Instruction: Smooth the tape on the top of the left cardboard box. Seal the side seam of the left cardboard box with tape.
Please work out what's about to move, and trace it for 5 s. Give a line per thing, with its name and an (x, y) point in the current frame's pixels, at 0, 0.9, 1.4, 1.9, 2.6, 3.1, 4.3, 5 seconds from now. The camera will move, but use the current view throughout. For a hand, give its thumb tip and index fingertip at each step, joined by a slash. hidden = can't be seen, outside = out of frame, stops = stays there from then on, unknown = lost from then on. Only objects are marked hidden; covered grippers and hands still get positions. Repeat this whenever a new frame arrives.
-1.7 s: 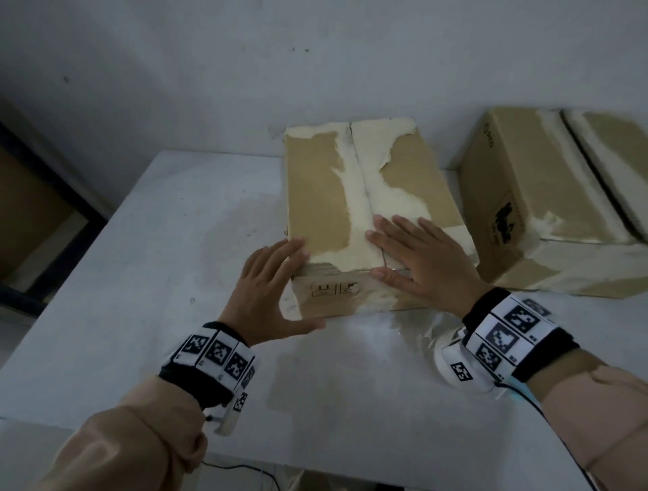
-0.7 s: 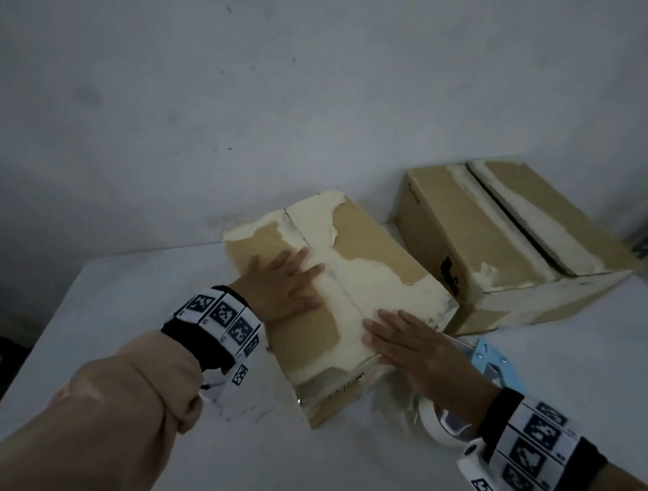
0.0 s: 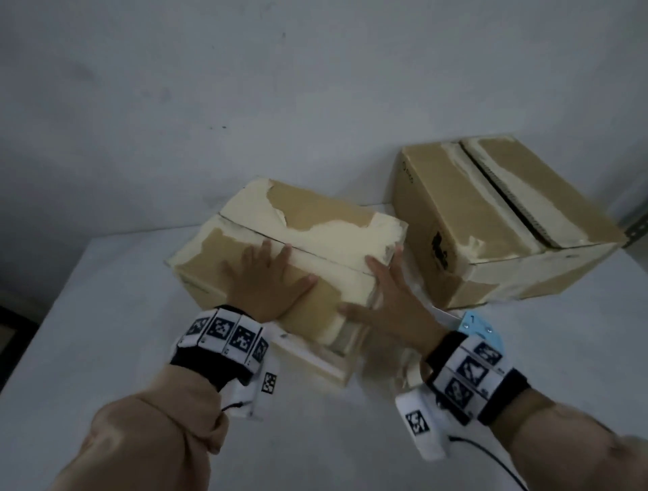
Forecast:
cardboard box with torn top and white label: (294, 273) (300, 275) (303, 280) (319, 283) (329, 298) stops
blue tape dispenser with tape roll: (461, 354) (461, 354) (461, 354) (461, 354) (479, 367) (503, 281) (343, 221) (360, 252)
left hand: (314, 274)/(290, 244) (235, 306)/(235, 300) (245, 307)/(241, 290) (333, 339)/(303, 321) (361, 335)/(324, 323) (295, 294)/(268, 273) (277, 269)/(290, 285) (281, 302)/(289, 306)
right hand: (335, 305)/(364, 255) (401, 282)/(378, 263) (336, 324)/(324, 287) (413, 321)/(417, 293) (503, 382)/(498, 344) (528, 325)/(540, 259) (360, 260)/(371, 202) (379, 317)/(376, 239)

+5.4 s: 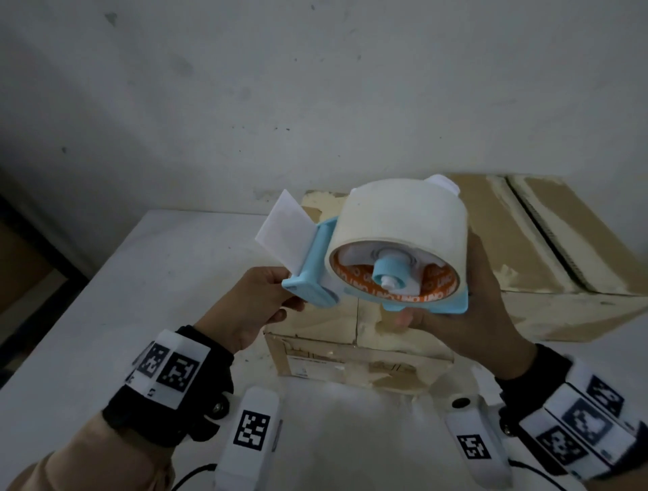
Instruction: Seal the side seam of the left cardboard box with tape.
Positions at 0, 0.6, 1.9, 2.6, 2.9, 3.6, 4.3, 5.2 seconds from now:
cardboard box with torn top and white label: (359, 302) (359, 302) (359, 302) (359, 302) (350, 285) (348, 282) (349, 275) (352, 280)
blue tape dispenser with tape roll: (385, 251) (369, 282) (344, 299) (340, 295) (306, 271) (383, 296) (396, 304) (480, 391)
left hand: (295, 285)/(310, 291) (254, 296)/(258, 309) (266, 318)/(268, 337) (276, 316)/(281, 339) (251, 295)/(254, 305) (270, 285)/(253, 266) (314, 298)/(288, 264) (384, 329)/(342, 282)
right hand: (403, 310)/(437, 214) (402, 342)/(409, 238) (370, 357)/(372, 278) (367, 352)/(372, 270) (326, 324)/(343, 262) (409, 368)/(420, 285) (419, 369)/(444, 314) (502, 452)/(514, 390)

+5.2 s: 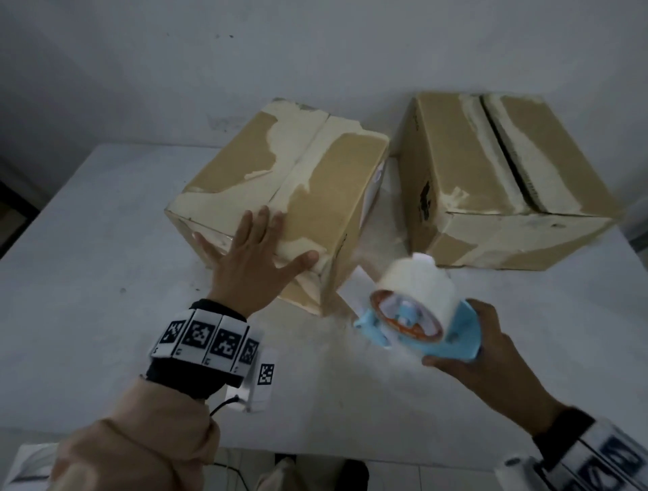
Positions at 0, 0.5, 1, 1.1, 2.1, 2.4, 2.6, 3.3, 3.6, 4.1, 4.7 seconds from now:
cardboard box with torn top and white label: (286, 200) (286, 202) (282, 198) (281, 198) (268, 180) (266, 179) (271, 181) (271, 181) (271, 181) (270, 180) (266, 179)
blue tape dispenser with tape roll: (417, 312) (387, 296) (386, 306) (382, 312) stops
left hand: (315, 249)/(279, 204) (316, 250)/(283, 204) (294, 234)/(283, 211) (286, 232)/(278, 213) (248, 215)/(238, 227) (249, 187)/(253, 168) (247, 195)/(257, 182) (246, 238)/(239, 209) (241, 236)/(242, 226) (259, 229)/(254, 213) (295, 234)/(291, 188)
right hand: (422, 362)/(444, 307) (407, 331)/(418, 285) (408, 309)/(405, 281) (362, 281)/(377, 249) (310, 191)/(317, 184) (256, 187)/(274, 175) (251, 202)/(274, 190) (268, 234)/(289, 196) (264, 231)/(280, 220) (265, 222)/(287, 221) (312, 231)/(321, 187)

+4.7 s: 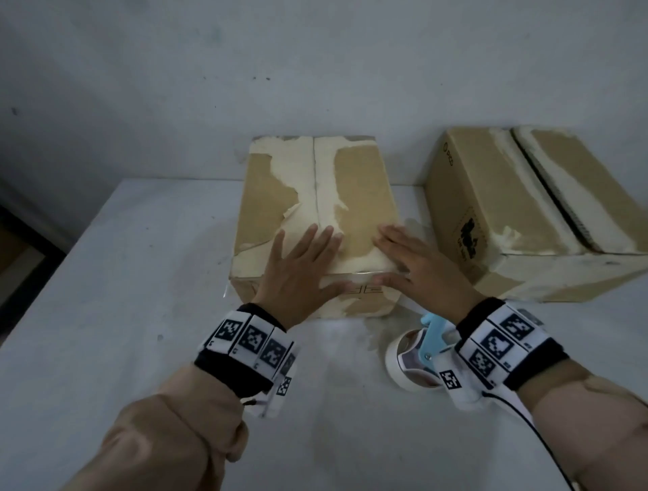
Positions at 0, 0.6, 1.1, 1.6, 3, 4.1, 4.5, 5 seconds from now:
left hand: (357, 285)/(339, 232) (338, 285)/(325, 259) (340, 277)/(326, 258) (334, 284)/(328, 252) (338, 286)/(331, 246) (334, 288)/(319, 225) (312, 321)/(300, 241) (308, 293)/(286, 238)
right hand: (370, 279)/(371, 231) (405, 285)/(390, 246) (414, 265)/(393, 246) (419, 266)/(410, 243) (408, 285)/(393, 240) (378, 263)/(365, 241) (372, 259)/(361, 221) (323, 284)/(328, 239)

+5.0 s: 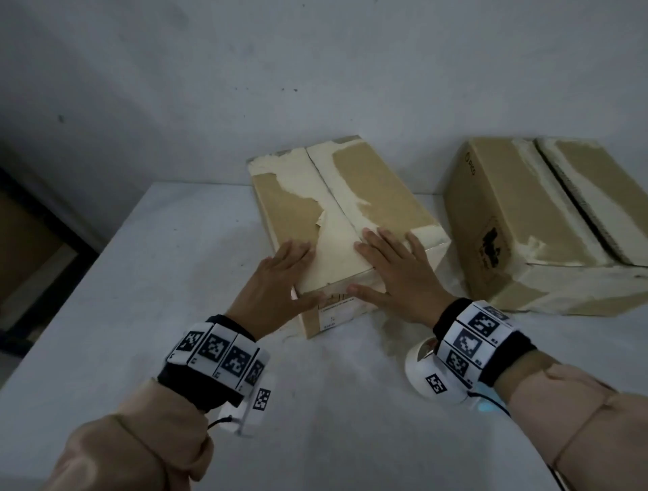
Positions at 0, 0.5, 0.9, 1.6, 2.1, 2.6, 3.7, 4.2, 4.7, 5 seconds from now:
cardboard box with torn top and white label: (342, 231) (341, 229) (341, 229) (341, 229) (341, 227) (337, 229) (339, 234) (341, 233) (342, 232) (330, 224)
left hand: (333, 295)/(313, 242) (295, 323)/(308, 249) (301, 317)/(316, 265) (319, 300)/(313, 260) (317, 299)/(311, 263) (338, 285)/(332, 267) (279, 205)/(265, 187) (274, 196)/(254, 193) (269, 191)/(251, 197) (289, 210)/(269, 190)
right hand: (350, 287)/(352, 244) (305, 304)/(309, 269) (305, 304)/(309, 272) (323, 298)/(307, 252) (352, 270)/(356, 258) (364, 275)/(359, 242) (340, 311)/(337, 275) (335, 311)/(336, 271) (329, 306)/(333, 272) (283, 309)/(300, 264)

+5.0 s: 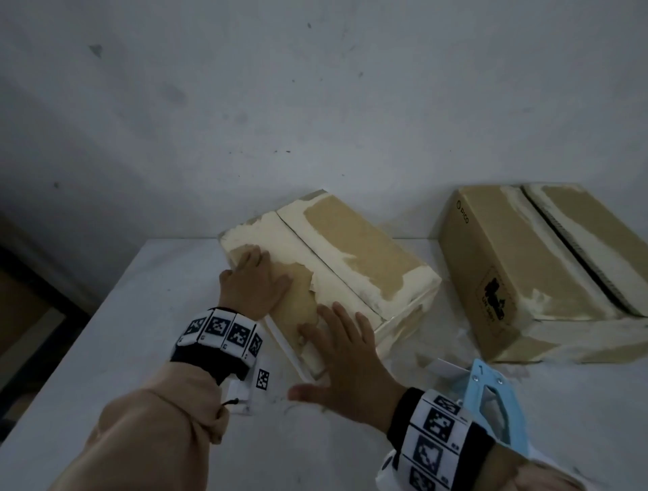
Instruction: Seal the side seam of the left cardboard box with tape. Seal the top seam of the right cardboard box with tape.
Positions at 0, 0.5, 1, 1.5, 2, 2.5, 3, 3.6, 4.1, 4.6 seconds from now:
cardboard box with torn top and white label: (329, 289) (317, 293) (268, 293) (208, 286) (176, 277) (162, 280) (164, 275) (156, 270) stops
blue tape dispenser with tape roll: (486, 410) (486, 410) (486, 410) (486, 410) (486, 410) (486, 410) (486, 410) (486, 410) (486, 410) (637, 479)
left hand: (286, 271)/(264, 249) (283, 280)/(267, 254) (276, 313)/(247, 279) (209, 299)/(181, 268) (163, 284)/(136, 266) (142, 295)/(124, 275) (143, 279)/(119, 265) (289, 312)/(264, 282) (442, 372)/(414, 339) (446, 346)/(423, 319)
right hand: (284, 391)/(300, 331) (377, 333)/(373, 269) (320, 332)/(323, 293) (249, 327)/(242, 295) (197, 322)/(188, 305) (178, 331)/(172, 326) (175, 326)/(160, 293) (384, 377)/(366, 316) (525, 484)/(511, 385) (568, 476)/(539, 401)

